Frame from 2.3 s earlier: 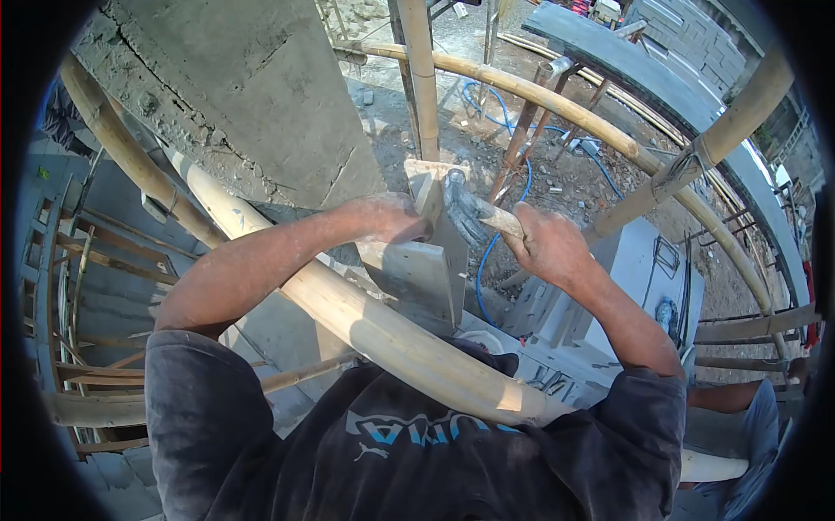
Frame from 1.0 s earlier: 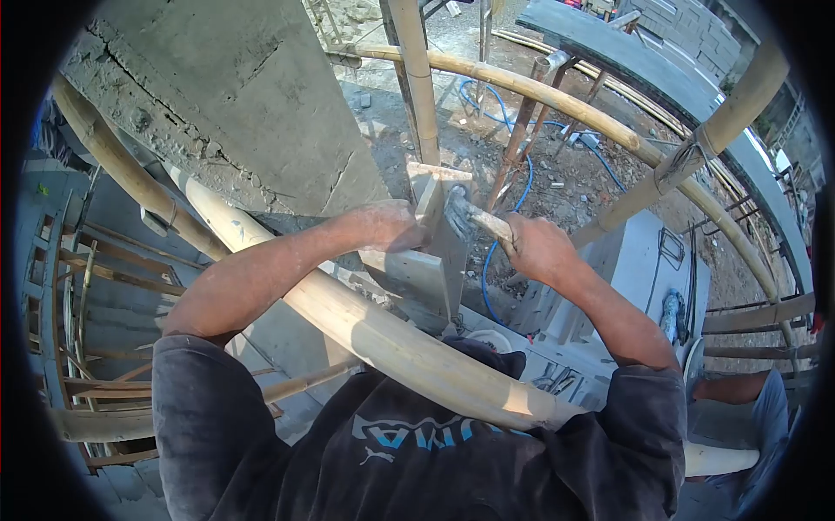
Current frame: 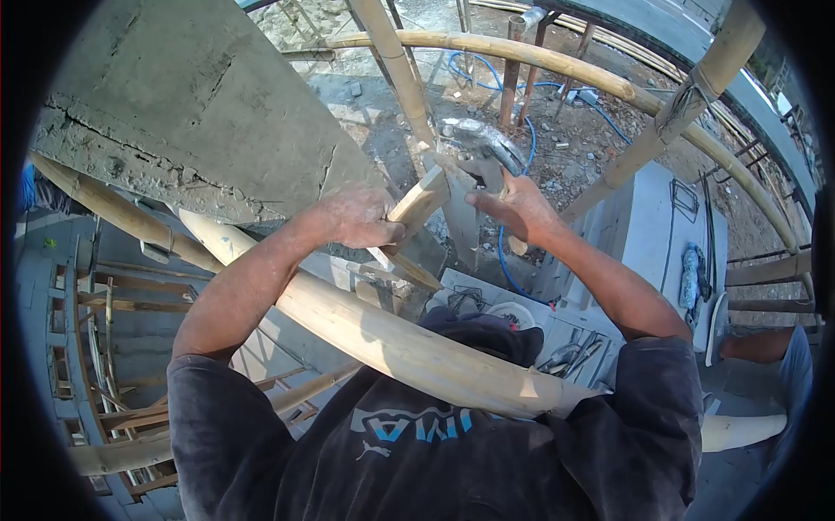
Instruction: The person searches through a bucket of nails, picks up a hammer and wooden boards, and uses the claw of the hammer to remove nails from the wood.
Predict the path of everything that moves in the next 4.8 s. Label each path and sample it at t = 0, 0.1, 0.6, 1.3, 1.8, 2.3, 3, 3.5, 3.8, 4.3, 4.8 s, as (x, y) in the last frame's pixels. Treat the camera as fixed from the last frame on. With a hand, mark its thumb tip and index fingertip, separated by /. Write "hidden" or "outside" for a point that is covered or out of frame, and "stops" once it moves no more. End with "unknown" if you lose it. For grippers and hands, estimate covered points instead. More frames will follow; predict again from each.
claw hammer with wooden handle: (493, 159) (478, 168) (481, 180) (441, 141) (441, 109) (457, 45) (497, 229) (521, 167) (512, 140) (552, 118) (507, 122)
wooden boards nailed to a block: (424, 208) (422, 215) (429, 231) (429, 239) (435, 249) (444, 251) (449, 264) (437, 231) (442, 202) (451, 163) (408, 184)
left hand: (398, 233)/(376, 224) (397, 238)/(374, 228) (417, 242)/(397, 235) (402, 247)/(394, 241) (411, 253)/(397, 249) (403, 254)/(404, 249) (421, 254)/(413, 244) (418, 228)/(403, 214) (419, 206)/(403, 189) (362, 112)/(365, 140) (364, 110)/(430, 146)
right hand: (468, 198)/(480, 185) (462, 202)/(473, 184) (488, 215)/(504, 200) (468, 182)/(480, 143) (470, 164)/(487, 133) (440, 122)/(465, 87) (523, 229)/(539, 206) (498, 196)/(516, 191) (495, 153)/(493, 144) (528, 113)/(518, 109) (474, 184)/(472, 140)

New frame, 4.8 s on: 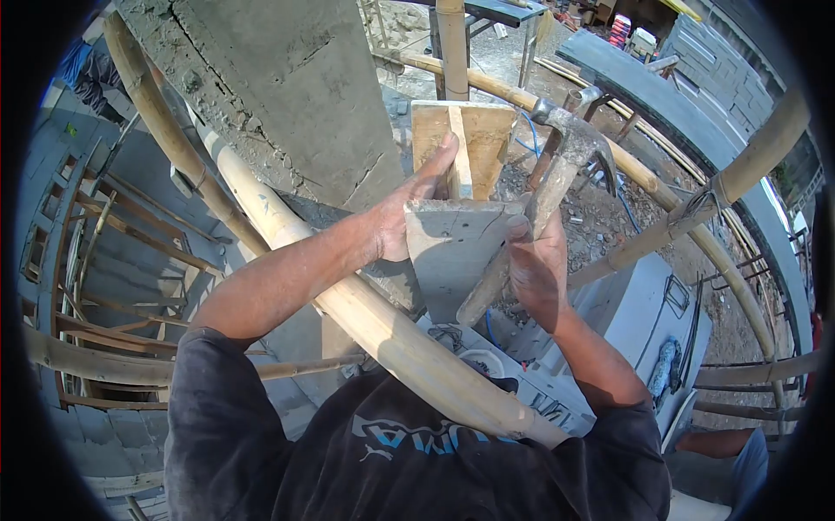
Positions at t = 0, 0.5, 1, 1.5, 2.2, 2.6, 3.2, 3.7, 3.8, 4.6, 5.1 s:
claw hammer with wooden handle: (555, 182) (530, 161) (540, 166) (551, 177) (524, 172) (536, 165) (536, 164) (538, 160) (552, 148) (536, 159) (542, 154)
wooden boards nailed to a block: (459, 206) (473, 207) (469, 212) (460, 213) (470, 200) (470, 197) (463, 196) (465, 196) (466, 194) (457, 192) (464, 188)
left hand: (448, 134)/(480, 182) (476, 149)/(498, 197) (473, 151)/(503, 191) (456, 146)/(493, 191) (465, 140)/(503, 195) (474, 138)/(511, 184) (471, 149)/(509, 199) (482, 167)/(509, 217) (479, 163)/(505, 208) (477, 179)/(512, 230) (483, 177)/(510, 224)
right hand: (520, 221)/(520, 188) (532, 204)/(545, 184) (541, 206)/(551, 183) (542, 210)/(556, 192) (549, 203)/(554, 193) (550, 192)/(559, 176) (547, 179)/(560, 171) (544, 190)/(552, 176) (544, 178)/(555, 169) (543, 184)/(550, 183) (531, 188)/(539, 181)

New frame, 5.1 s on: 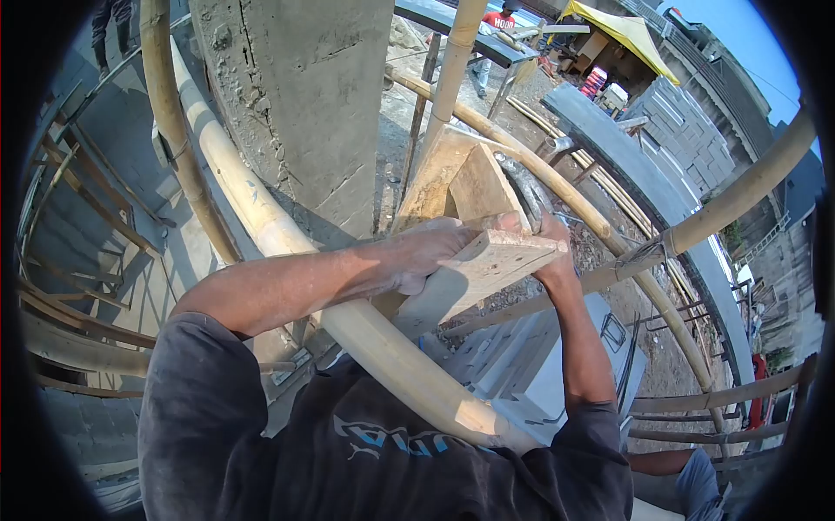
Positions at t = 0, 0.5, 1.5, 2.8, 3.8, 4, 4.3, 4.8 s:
claw hammer with wooden handle: (528, 195) (527, 193) (561, 188) (570, 244) (521, 236) (531, 237) (557, 258) (555, 278)
wooden boards nailed to a block: (475, 215) (475, 220) (481, 213) (472, 213) (448, 242) (451, 242) (469, 260) (495, 276)
left hand: (504, 210)/(501, 252) (506, 232)/(498, 269) (508, 243)/(502, 265) (502, 204)/(493, 247) (460, 215)/(452, 251) (466, 219)/(457, 249) (491, 246)/(466, 264) (534, 284)/(505, 289)
right hand: (515, 223)/(521, 218) (515, 220)/(522, 209) (526, 210)/(530, 210) (560, 230)/(548, 235) (505, 255)/(517, 236) (516, 254)/(525, 236) (535, 264)/(535, 263) (518, 304)/(535, 278)

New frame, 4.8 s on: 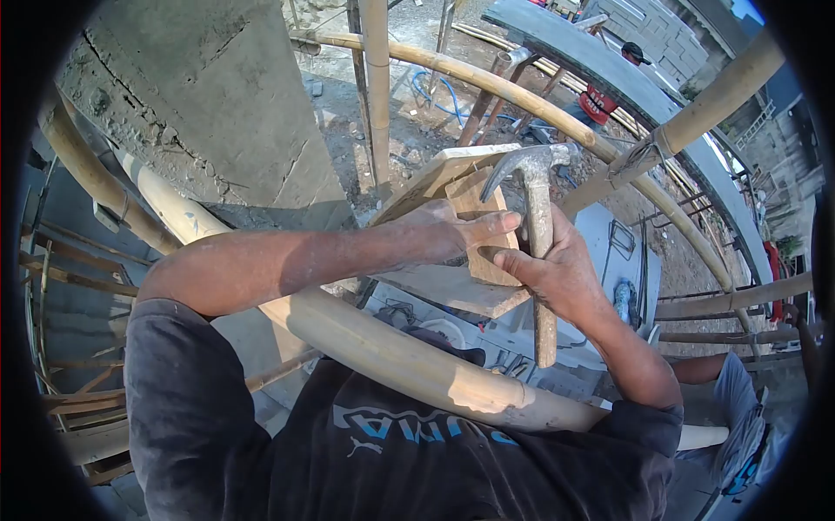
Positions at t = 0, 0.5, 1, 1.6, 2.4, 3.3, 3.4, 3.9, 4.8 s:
claw hammer with wooden handle: (539, 215) (577, 244) (586, 241) (519, 234) (482, 280) (491, 283) (489, 281) (479, 299) (584, 213)
wooden boards nailed to a block: (467, 228) (489, 247) (483, 258) (460, 280) (428, 292) (414, 288) (415, 283) (403, 297) (440, 236)
left hand: (514, 230)/(486, 236) (478, 136)/(470, 158) (501, 181)/(475, 218) (472, 207)/(456, 231) (453, 235)/(427, 245) (456, 237)/(425, 251) (455, 230)/(426, 246) (445, 254)/(419, 266) (454, 185)/(448, 209)
right hand: (502, 257)/(515, 219) (551, 288)/(560, 256) (556, 280)/(565, 253) (501, 270)/(519, 241) (465, 306)/(483, 286) (474, 305)/(485, 279) (467, 302)/(478, 281) (464, 325)/(467, 301) (556, 224)/(566, 227)

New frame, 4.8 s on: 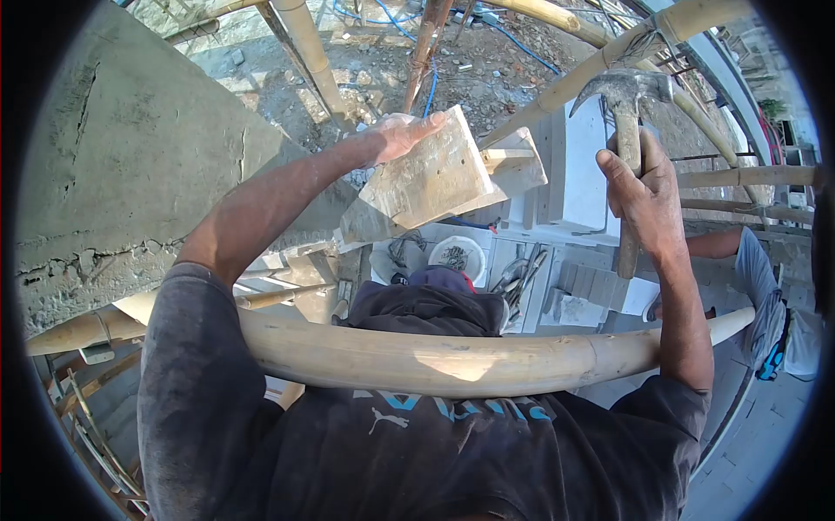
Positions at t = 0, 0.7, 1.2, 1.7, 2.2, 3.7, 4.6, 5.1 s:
claw hammer with wooden handle: (628, 143) (531, 144) (534, 142) (520, 162) (530, 187) (529, 250) (510, 166) (447, 79)
wooden boards nailed to a block: (441, 180) (465, 158) (462, 157) (452, 166) (448, 191) (427, 196) (403, 156) (287, 25)
left hand: (441, 118)/(437, 142) (471, 147)/(452, 159) (472, 163)/(443, 171) (466, 171)/(439, 179) (467, 152)/(477, 107) (442, 192)/(439, 168) (409, 140)/(416, 118) unknown
right hand: (597, 161)/(606, 158) (517, 142)/(528, 139) (520, 152)/(534, 146) (509, 179)/(522, 174) (514, 200)/(524, 194) (518, 258)/(533, 255) (482, 180)/(499, 168) (418, 108)/(419, 79)

